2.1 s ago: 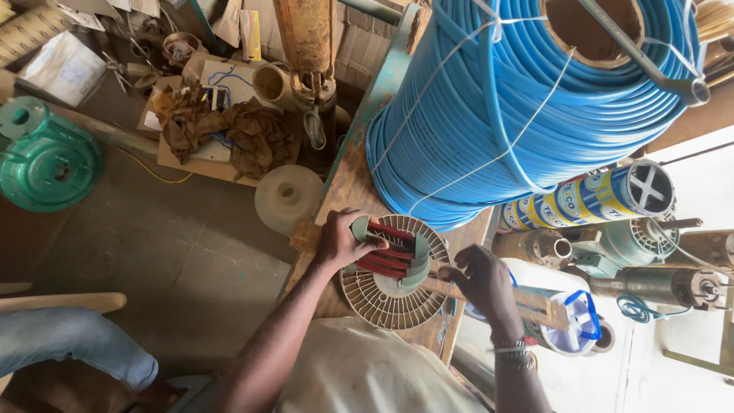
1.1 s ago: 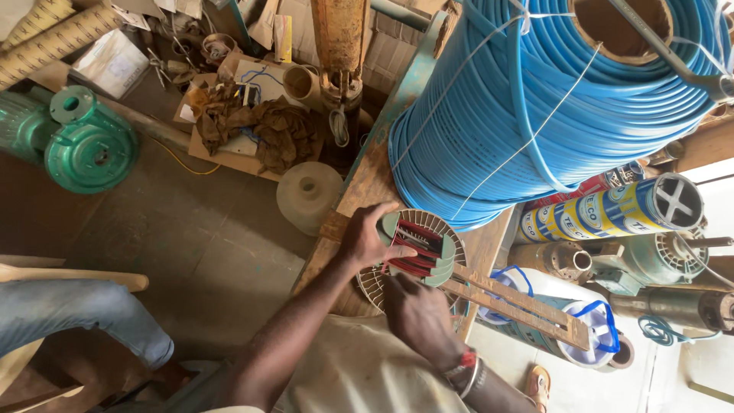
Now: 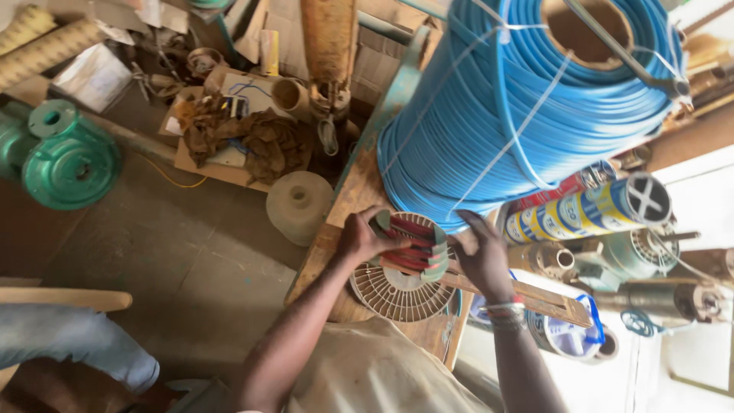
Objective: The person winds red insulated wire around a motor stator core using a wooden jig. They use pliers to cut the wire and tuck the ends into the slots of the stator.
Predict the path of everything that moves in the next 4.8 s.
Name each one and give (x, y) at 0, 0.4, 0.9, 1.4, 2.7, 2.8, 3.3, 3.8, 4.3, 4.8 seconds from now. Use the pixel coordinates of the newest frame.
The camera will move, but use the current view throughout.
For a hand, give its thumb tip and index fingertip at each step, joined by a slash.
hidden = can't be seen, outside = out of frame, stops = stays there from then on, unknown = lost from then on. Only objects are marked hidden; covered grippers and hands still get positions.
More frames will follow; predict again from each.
wooden winding jig with green formers and red wire coil: (420, 251) (421, 246) (421, 247) (423, 243) (427, 238) stops
white tying string: (510, 143) (510, 143) (510, 143) (510, 143) (460, 174) (417, 172) (312, 163) (347, 160) (394, 169) (413, 163)
left hand: (407, 246)/(393, 216) (413, 237)/(398, 211) (412, 238)/(395, 205) (412, 226)/(388, 195) (437, 319)/(432, 286) (381, 289)/(370, 274) (211, 205)/(211, 202) (222, 186)/(225, 187) (411, 312)/(414, 286) (380, 270)/(371, 265)
right hand: (457, 241)/(461, 223) (465, 308)/(470, 271) (489, 277)/(483, 255) (471, 286)/(484, 253) (429, 342)/(425, 338) (434, 334)/(427, 328) (397, 294)/(397, 293) (420, 292)/(417, 288) (405, 298)/(403, 291) (431, 291)/(430, 285)

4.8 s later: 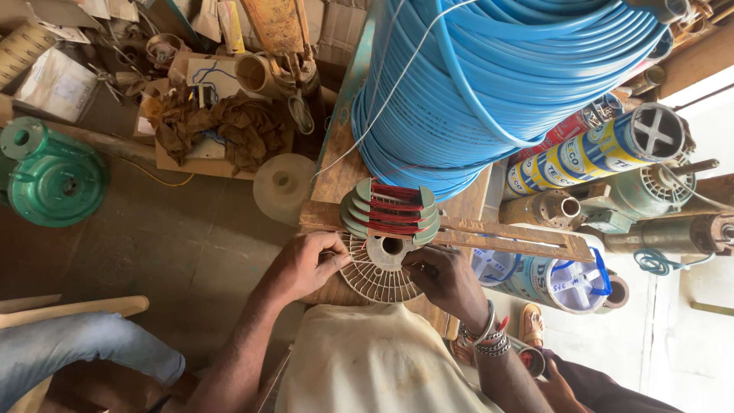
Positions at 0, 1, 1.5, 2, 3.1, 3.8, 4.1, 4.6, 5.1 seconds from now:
wooden winding jig with green formers and red wire coil: (401, 213) (411, 216) (406, 214) (405, 209) (402, 213) (401, 208) (403, 204) (392, 202) (382, 199)
white tying string: (358, 140) (362, 131) (371, 126) (378, 127) (367, 128) (367, 124) (369, 137) (359, 141) (353, 142)
left hand: (351, 256)/(342, 251) (383, 190)/(389, 196) (387, 208)/(386, 204) (394, 204)/(394, 204) (376, 207)/(387, 201) (393, 198)/(393, 186) (394, 203)/(385, 201) (391, 212)/(391, 207) (382, 213)/(378, 213)
right hand: (408, 271)/(406, 264) (413, 248)/(419, 230) (392, 222)/(407, 210) (398, 210)/(406, 207) (407, 213)/(411, 208) (396, 213)/(403, 211) (401, 213)/(404, 206) (399, 207)/(396, 197) (386, 215)/(381, 203)

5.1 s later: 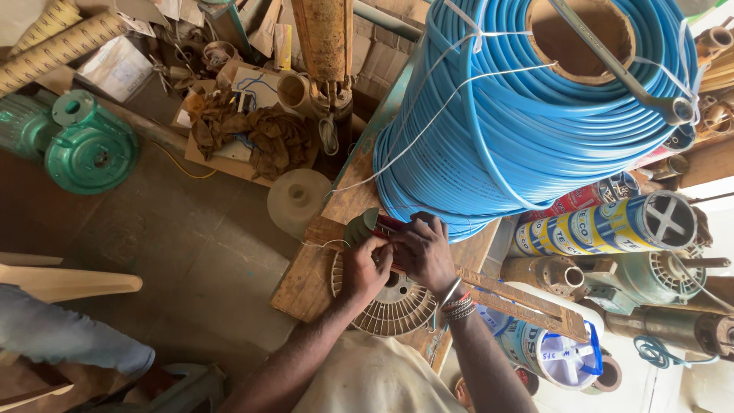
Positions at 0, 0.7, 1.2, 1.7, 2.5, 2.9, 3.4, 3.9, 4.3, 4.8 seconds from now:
wooden winding jig with green formers and red wire coil: (393, 234) (399, 240) (399, 235) (398, 235) (396, 237) (399, 242) (407, 251) stops
teal-handled cutting pliers: hidden hidden hidden hidden hidden hidden (441, 301) (439, 306) (444, 327) (409, 312)
white tying string: (376, 174) (376, 167) (375, 170) (376, 175) (374, 176) (379, 168) (386, 161) (385, 158) (386, 167) (386, 156)
left hand: (390, 247)/(387, 246) (392, 248)/(388, 248) (397, 242)/(401, 237) (387, 244)/(384, 241) (388, 243)/(384, 242) (385, 248)/(377, 242) (401, 242)/(403, 235) (391, 247)/(403, 235) (386, 234)/(376, 234) (383, 230)/(379, 227)
right hand: (394, 250)/(392, 237) (410, 235)/(411, 231) (410, 244)/(405, 237) (396, 244)/(394, 235) (400, 240)/(399, 236) (417, 244)/(419, 240) (421, 315)/(438, 290) (432, 306)/(441, 290) (438, 343)/(441, 336) (413, 344)/(399, 302)

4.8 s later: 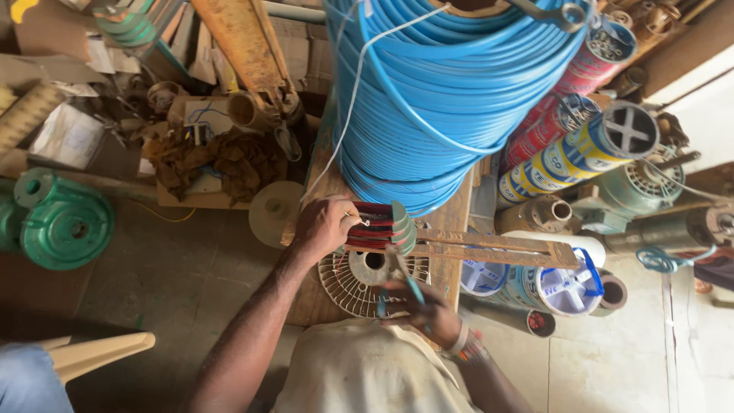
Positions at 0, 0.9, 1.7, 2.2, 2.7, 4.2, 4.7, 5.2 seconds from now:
wooden winding jig with green formers and red wire coil: (381, 228) (384, 228) (380, 229) (380, 229) (384, 226) (393, 220) (386, 222) (380, 222)
teal-handled cutting pliers: (404, 287) (372, 257) (438, 285) (433, 294) stops
white tying string: (339, 145) (341, 149) (340, 154) (338, 156) (337, 157) (358, 139) (347, 153) (345, 161)
left hand: (357, 217)/(353, 215) (360, 221)/(354, 222) (360, 243)/(370, 220) (377, 281)/(374, 277) (367, 234)/(367, 229) (386, 230)/(381, 223) (372, 235)/(373, 227) (369, 237)/(379, 227)
right hand: (416, 316)/(393, 281) (383, 289)/(368, 264) (429, 303)/(438, 279) (384, 289)/(382, 288) (399, 273)/(397, 254) (384, 239)/(393, 233) (392, 237)/(396, 230) (394, 222)/(392, 215)

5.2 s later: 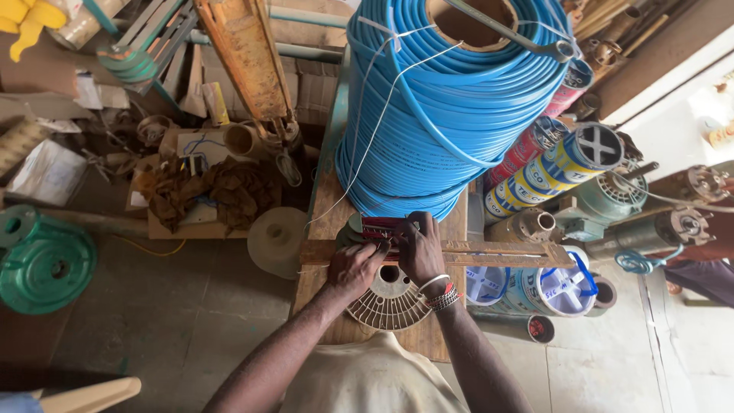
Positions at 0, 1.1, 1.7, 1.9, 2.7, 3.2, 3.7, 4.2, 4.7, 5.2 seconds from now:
wooden winding jig with green formers and red wire coil: (390, 237) (399, 238) (396, 240) (393, 239) (372, 235) (369, 236) (377, 235) (382, 234) (375, 233) (367, 235)
white tying string: (351, 184) (354, 184) (352, 186) (346, 180) (341, 185) (341, 190) (338, 176) (338, 181) (340, 186) (340, 189)
left hand: (376, 254)/(385, 244) (384, 250)/(387, 245) (380, 257)/(379, 255) (369, 253)/(363, 249) (380, 257)/(372, 252) (374, 256)/(370, 256) (376, 257)/(373, 257) (379, 249)/(379, 248) (372, 254)/(369, 254) (371, 255)/(369, 256)
right hand: (401, 238)/(399, 232) (394, 257)/(399, 259) (398, 263)/(398, 256) (393, 264)/(397, 259) (382, 240)/(382, 236) (382, 256)/(376, 244) (387, 251)/(381, 244) (391, 259)/(388, 252) (380, 252)/(379, 245) (379, 256)/(369, 244)

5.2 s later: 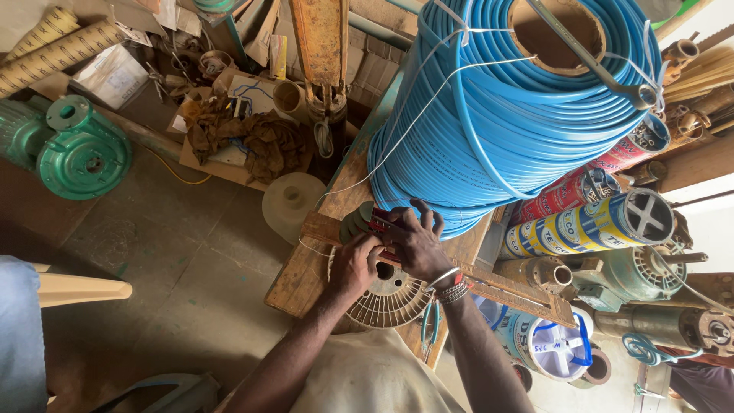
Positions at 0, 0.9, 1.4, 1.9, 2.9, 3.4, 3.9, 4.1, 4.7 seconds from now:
wooden winding jig with green formers and red wire coil: (383, 227) (396, 236) stops
teal-handled cutting pliers: (430, 318) (432, 316) (432, 315) (438, 331) (391, 306) (396, 303) (382, 277) (383, 275) (403, 310)
white tying string: (372, 174) (378, 166) stops
left hand: (380, 248)/(378, 248) (378, 253)/(371, 250) (397, 253)/(394, 243) (377, 254)/(375, 239) (386, 238)/(393, 243) (368, 232)/(367, 243) (371, 246)/(368, 246) (371, 246)/(367, 247) (361, 245)/(357, 243)
right hand: (387, 252)/(381, 236) (402, 248)/(406, 240) (419, 331)/(435, 327) (431, 336)/(433, 344) (400, 344)/(384, 316) (398, 341)/(380, 313) (388, 317)/(365, 286) (384, 311)/(368, 283) (405, 341)/(403, 328)

